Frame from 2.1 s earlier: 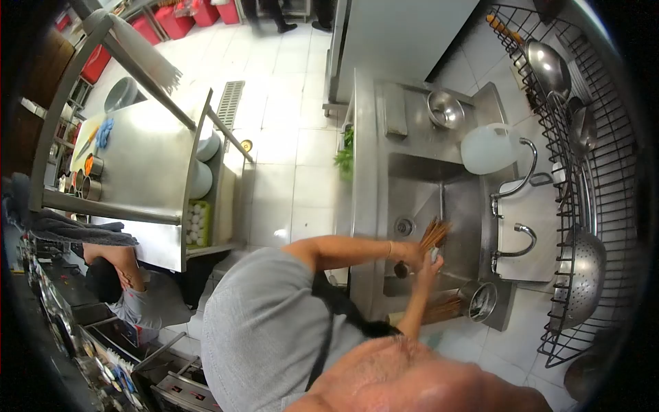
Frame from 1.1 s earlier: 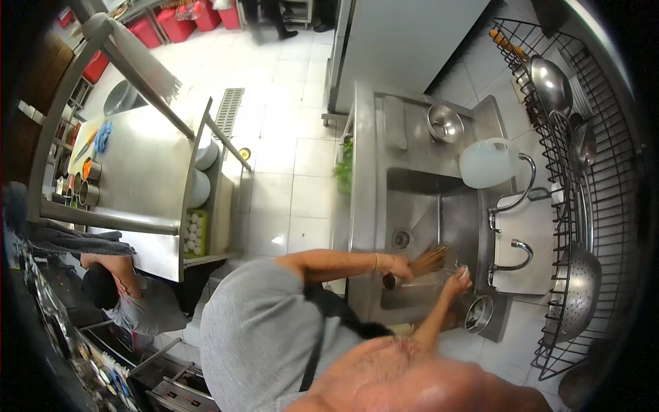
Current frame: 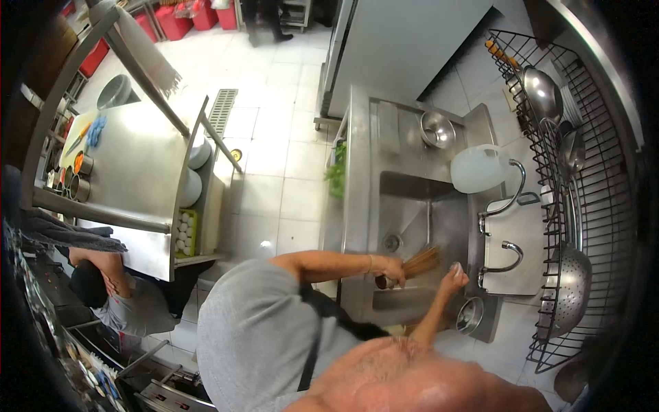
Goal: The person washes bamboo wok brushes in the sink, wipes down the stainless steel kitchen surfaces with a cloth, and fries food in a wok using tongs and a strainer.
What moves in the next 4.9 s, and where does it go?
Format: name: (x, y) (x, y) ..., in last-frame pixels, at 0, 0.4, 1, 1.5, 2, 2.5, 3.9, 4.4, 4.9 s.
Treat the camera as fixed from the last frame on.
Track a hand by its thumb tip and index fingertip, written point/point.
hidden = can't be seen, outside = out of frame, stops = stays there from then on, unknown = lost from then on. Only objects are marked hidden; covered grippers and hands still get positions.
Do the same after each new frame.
bamboo wok brush: (410, 267) (416, 270) (412, 271) (419, 265) (416, 266) (423, 268) (414, 273) (420, 257) (407, 269)
small white scrubbing pad: (456, 269) (459, 270) (459, 278) (462, 269) (457, 272) (461, 273) (438, 266) (416, 265) (426, 267)
left hand: (402, 284)/(402, 279) (402, 285)/(400, 283) (405, 285)/(407, 275) (412, 276)/(413, 273) (407, 280)/(409, 267) (406, 281)/(406, 276) (410, 275)/(411, 279) (417, 252)/(417, 259) (421, 262)/(422, 266)
right hand: (455, 265)/(457, 264) (457, 263)/(457, 260) (453, 269)/(458, 272) (455, 262)/(466, 259) (451, 265)/(454, 268) (459, 268)/(464, 271) (437, 261)/(439, 263) (412, 272)/(417, 263) (424, 267)/(426, 267)

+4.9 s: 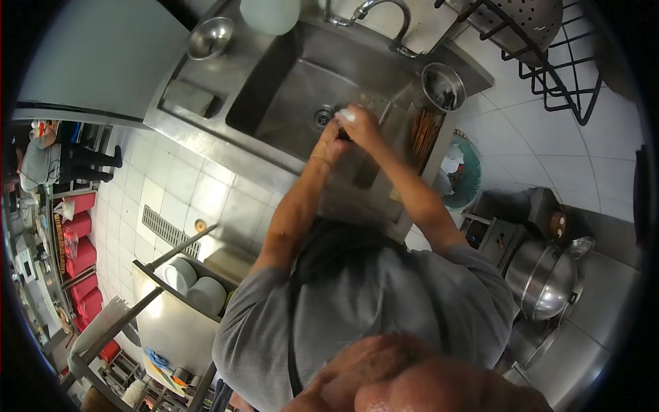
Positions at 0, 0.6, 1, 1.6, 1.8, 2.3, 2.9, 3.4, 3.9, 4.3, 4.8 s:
bamboo wok brush: (343, 132) (335, 111) (333, 104) (331, 72) (328, 62) (329, 61) (324, 73) (332, 56) (325, 61) (319, 71) (332, 66)
small white scrubbing pad: (346, 115) (440, 83) (442, 86) stops
left hand: (342, 113)/(349, 113) (328, 109)/(341, 116) (329, 95)/(337, 98) (329, 60)/(335, 58) (336, 44)/(343, 41) (346, 52)/(356, 53) (336, 56)/(339, 58) (329, 51)/(340, 53) (335, 56)/(344, 59) (332, 61)/(336, 59) (337, 50)/(341, 52)
right hand: (344, 119)/(346, 116) (442, 89)/(440, 76) (405, 64)/(405, 61) (328, 32)/(331, 40) (330, 33)/(340, 37) (337, 60)/(342, 51) (325, 43)/(322, 45) (328, 47)/(333, 51) (340, 54)/(340, 61) (327, 50)/(324, 46) (340, 46)/(340, 45)

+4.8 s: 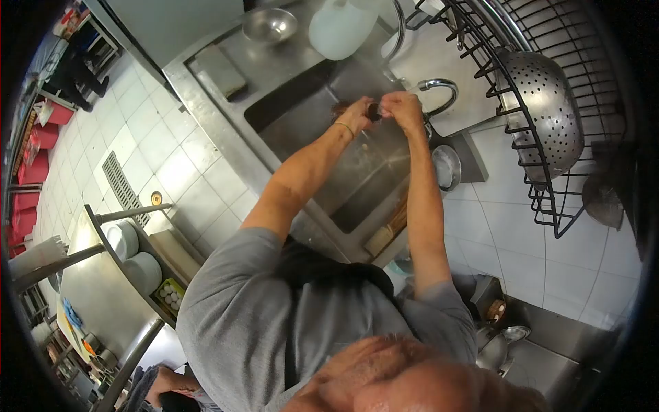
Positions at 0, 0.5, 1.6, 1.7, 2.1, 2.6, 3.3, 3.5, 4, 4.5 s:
bamboo wok brush: (360, 110) (365, 113) (413, 177) (410, 166) (365, 123) (356, 126) (366, 128) (376, 140) (383, 152) (398, 166)
left hand: (372, 99)/(375, 102) (382, 119)/(387, 126) (341, 126)/(337, 122) (344, 123)/(339, 123) (374, 111)/(379, 120) (364, 117)/(364, 122) (375, 125)/(377, 126) (381, 127)/(379, 124) (350, 109)/(356, 118) (336, 121)/(338, 120)
right hand: (386, 100)/(384, 99) (375, 126)/(378, 123) (420, 192)/(420, 163) (410, 175)/(414, 162) (379, 140)/(368, 144) (372, 105)/(368, 98) (364, 130)/(376, 121) (365, 150)/(379, 133) (391, 181)/(395, 149) (402, 178)/(403, 153)

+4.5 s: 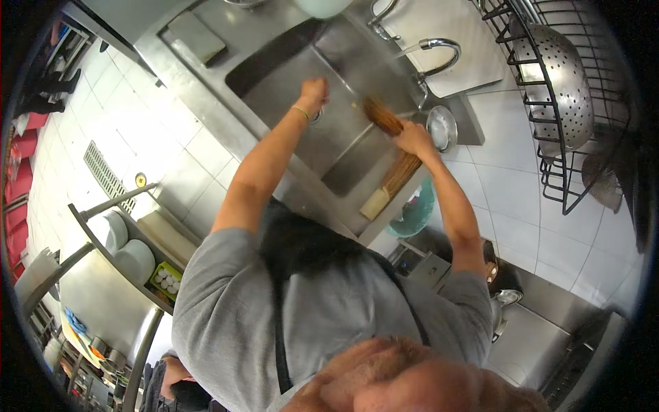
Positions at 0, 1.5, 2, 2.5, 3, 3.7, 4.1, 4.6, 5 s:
bamboo wok brush: (393, 127) (355, 84) (352, 90) (355, 83) (381, 108) (384, 113) (337, 87) (335, 69) (321, 117)
left hand: (325, 81)/(327, 80) (367, 86)/(369, 91) (370, 104)/(372, 106) (369, 87)/(369, 93) (357, 64)/(353, 59) (324, 85)/(309, 86) (347, 78)/(356, 89) (346, 77)/(348, 71) (322, 110)/(328, 116)
right hand: (398, 140)/(399, 114) (363, 115)/(376, 99) (361, 119)/(366, 115) (364, 113)/(374, 106) (396, 133)/(405, 118) (396, 135)/(391, 103) (350, 95)/(363, 79) (368, 67)/(366, 62) (415, 109)/(411, 102)

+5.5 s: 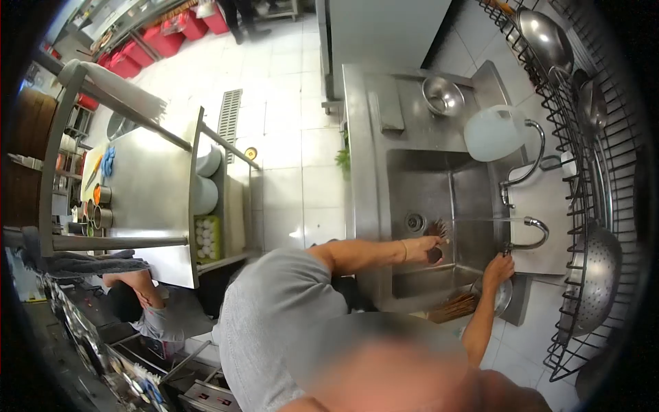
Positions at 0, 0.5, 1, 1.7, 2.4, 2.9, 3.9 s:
bamboo wok brush: (436, 242) (426, 244) (455, 232) (442, 253) (440, 264) (456, 262) (468, 269)
left hand: (444, 239)/(440, 247) (439, 246)/(434, 253) (445, 241)/(449, 250) (432, 266)/(430, 266) (425, 266)/(426, 264) (431, 267)/(437, 251) (436, 277)/(442, 272)
right hand: (497, 258)/(502, 257) (511, 269)/(513, 268) (454, 261)/(467, 245) (424, 275)/(430, 274) (429, 280)/(447, 260) (442, 282)/(465, 261) (444, 287)/(465, 266)

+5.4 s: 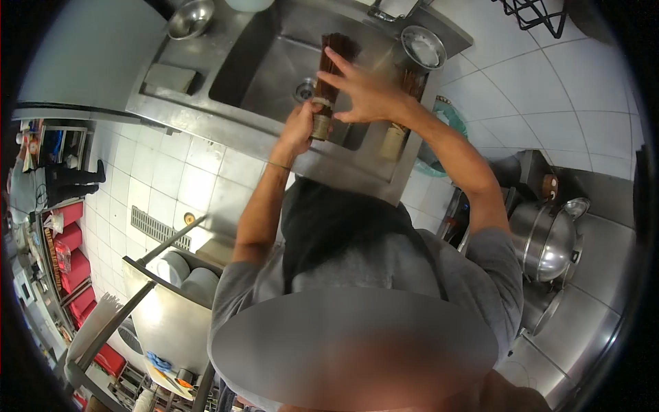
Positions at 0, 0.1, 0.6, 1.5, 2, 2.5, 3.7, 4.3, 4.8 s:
bamboo wok brush: (328, 88) (330, 90) (330, 96) (322, 105) (353, 93) (374, 102) (388, 149) (410, 200) (417, 312)
left hand: (317, 106)/(327, 104) (317, 110)/(329, 109) (317, 104)/(335, 111) (313, 122)/(320, 118) (354, 123)/(348, 110) (370, 152)/(371, 142) (391, 187)/(390, 169) (421, 228)/(416, 209) (429, 307)/(426, 299)
right hand: (343, 113)/(323, 75) (339, 115)/(322, 78) (347, 111)/(324, 72) (327, 118)/(313, 86) (379, 129)/(354, 79) (404, 146)/(386, 113) (412, 181)/(392, 158) (432, 209)/(407, 208) (429, 303)/(414, 320)

